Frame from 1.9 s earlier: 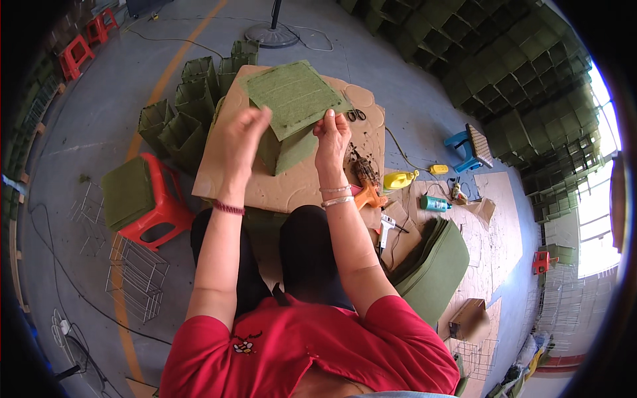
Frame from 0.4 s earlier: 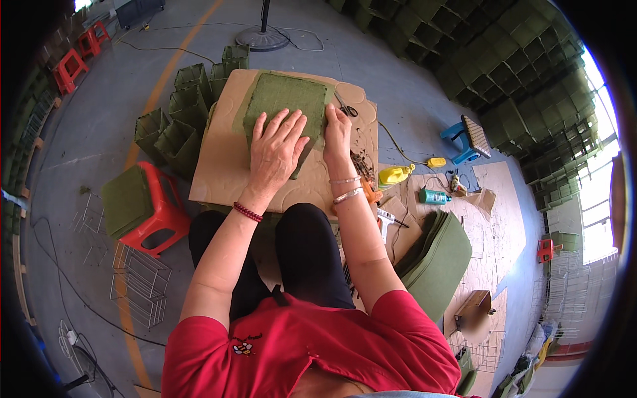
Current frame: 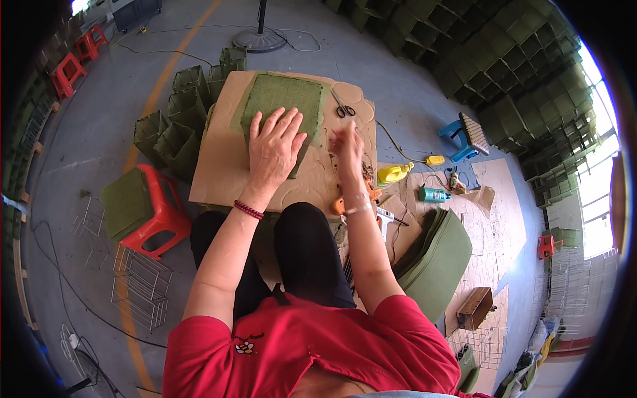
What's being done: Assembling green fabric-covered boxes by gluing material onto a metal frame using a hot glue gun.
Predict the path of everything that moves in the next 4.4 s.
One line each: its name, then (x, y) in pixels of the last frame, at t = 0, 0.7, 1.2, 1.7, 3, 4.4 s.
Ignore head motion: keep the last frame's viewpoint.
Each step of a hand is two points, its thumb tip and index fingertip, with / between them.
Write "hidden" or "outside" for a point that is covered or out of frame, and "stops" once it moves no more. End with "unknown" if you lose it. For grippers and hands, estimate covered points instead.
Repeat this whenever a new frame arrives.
orange hot glue gun: (366, 183) (376, 178) (372, 123) (368, 115) (360, 140) (359, 124)
right hand: (344, 126)/(336, 137) (369, 194)/(371, 192) (360, 153)/(367, 148) (356, 144)/(362, 142) (360, 177)/(368, 171) (355, 158)/(363, 154)

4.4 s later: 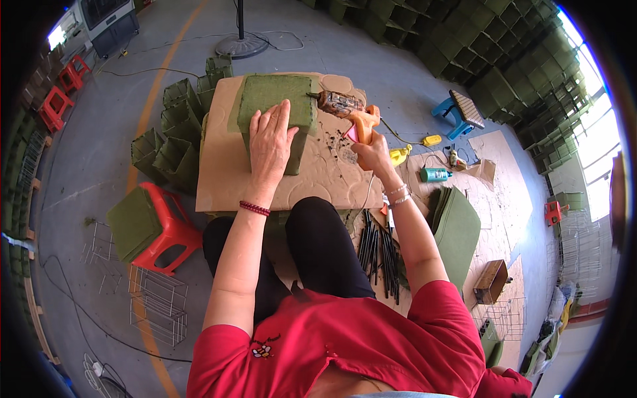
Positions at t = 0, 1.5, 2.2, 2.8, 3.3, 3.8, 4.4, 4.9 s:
green fabric-covered box: (276, 112) (285, 116) (264, 124) stops
orange hot glue gun: (353, 112) (333, 131) (379, 153) (302, 186) (290, 198) (290, 193) stops
left hand: (295, 129)/(287, 100) (275, 138)/(249, 100) (255, 146)/(255, 139) (244, 141)/(247, 129) stops
right hand: (355, 146)/(362, 142) (314, 149)/(316, 144) (366, 171)/(366, 153) (299, 212)/(305, 194) (296, 217)/(300, 201) (294, 213)/(299, 197) stops

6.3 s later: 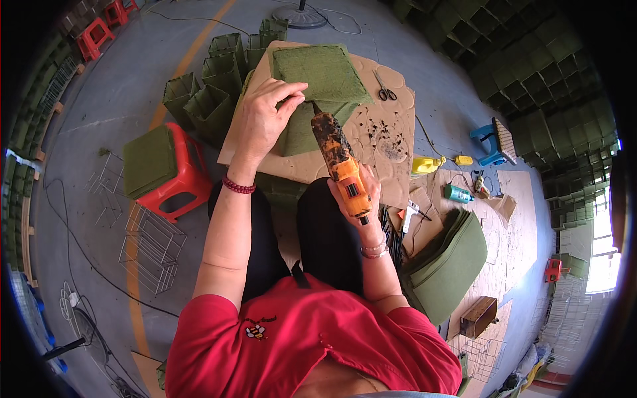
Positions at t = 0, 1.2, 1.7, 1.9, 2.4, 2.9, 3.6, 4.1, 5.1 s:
orange hot glue gun: (341, 164) (358, 159) (367, 156) (367, 157) (373, 154) (382, 149) (393, 142) (379, 145) (366, 152)
left hand: (301, 98)/(303, 84) (298, 95)/(300, 83) (299, 96)/(300, 85) (299, 95)/(301, 83) (322, 101)/(325, 93) (326, 87)/(325, 82) (333, 78)/(332, 72) (332, 81)/(332, 74) (331, 83)/(330, 76)
right hand: (330, 183)/(340, 172) (339, 179)/(348, 170) (347, 175)/(356, 168) (347, 176)/(357, 169) (351, 171)/(361, 167) (359, 168)/(366, 166) (369, 161)/(375, 156) (354, 167)/(360, 161) (345, 174)/(349, 171)

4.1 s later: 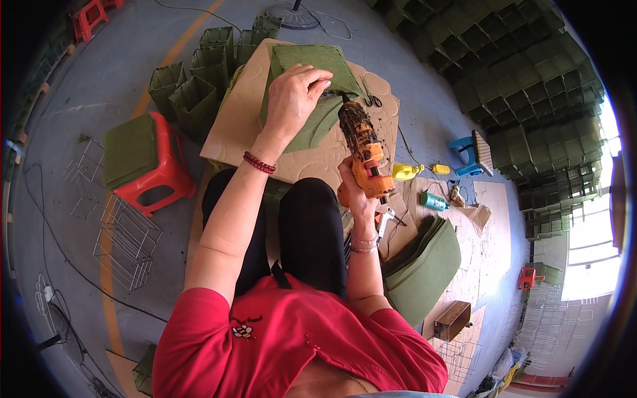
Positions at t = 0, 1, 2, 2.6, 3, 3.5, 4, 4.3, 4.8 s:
orange hot glue gun: (365, 149) (353, 155) (378, 150) (341, 169) (334, 165) (342, 162) (338, 165) (389, 162) (369, 151)
left hand: (327, 82)/(327, 76) (325, 85)/(325, 77) (325, 84)/(325, 75) (297, 96)/(302, 83) (294, 95)/(300, 82) (294, 95)/(300, 82) (295, 96)/(300, 83) (296, 105)/(300, 93) (285, 124)/(269, 124)
right hand: (339, 169)/(344, 163) (329, 175)/(334, 172) (352, 171)/(354, 161) (318, 190)/(328, 179) (314, 187)/(324, 174) (319, 184)/(328, 172) (319, 188)/(327, 176) (368, 170)/(373, 163) (362, 166)/(378, 156)

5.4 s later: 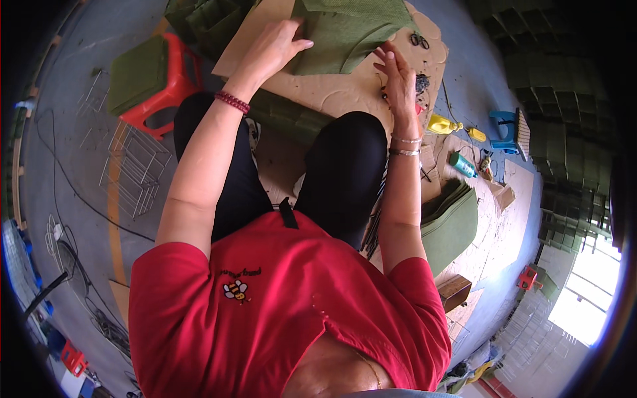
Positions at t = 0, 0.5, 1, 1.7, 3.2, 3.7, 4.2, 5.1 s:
green fabric-covered box: (343, 28) (341, 33) (341, 33) (352, 5) (348, 7) (347, 7) (353, 5) (336, 56)
left hand: (308, 41)/(297, 23) (300, 68)/(303, 73) (334, 44)/(333, 54) (361, 20)/(364, 36) (369, 31)/(375, 43) (369, 30)/(374, 38) (368, 30)/(371, 45) (357, 9)/(356, 31)
right hand: (391, 51)/(384, 41) (418, 98)/(410, 94) (421, 103)/(408, 100) (402, 31)/(390, 36) (399, 36)/(385, 43) (397, 34)/(384, 41) (384, 31)/(376, 41) (373, 12)/(363, 19)

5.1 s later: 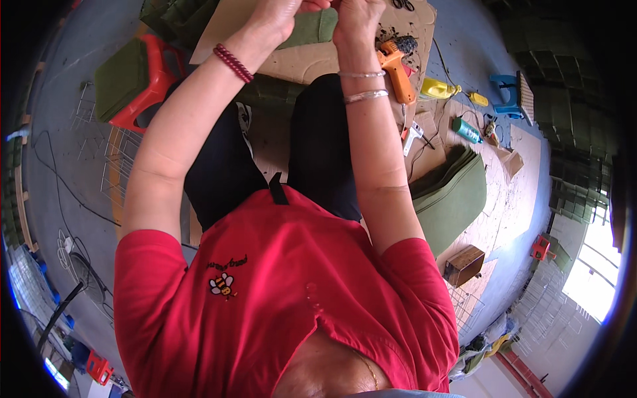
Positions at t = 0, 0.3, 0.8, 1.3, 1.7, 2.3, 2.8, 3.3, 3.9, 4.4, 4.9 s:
green fabric-covered box: (307, 22) outside outside outside outside stops

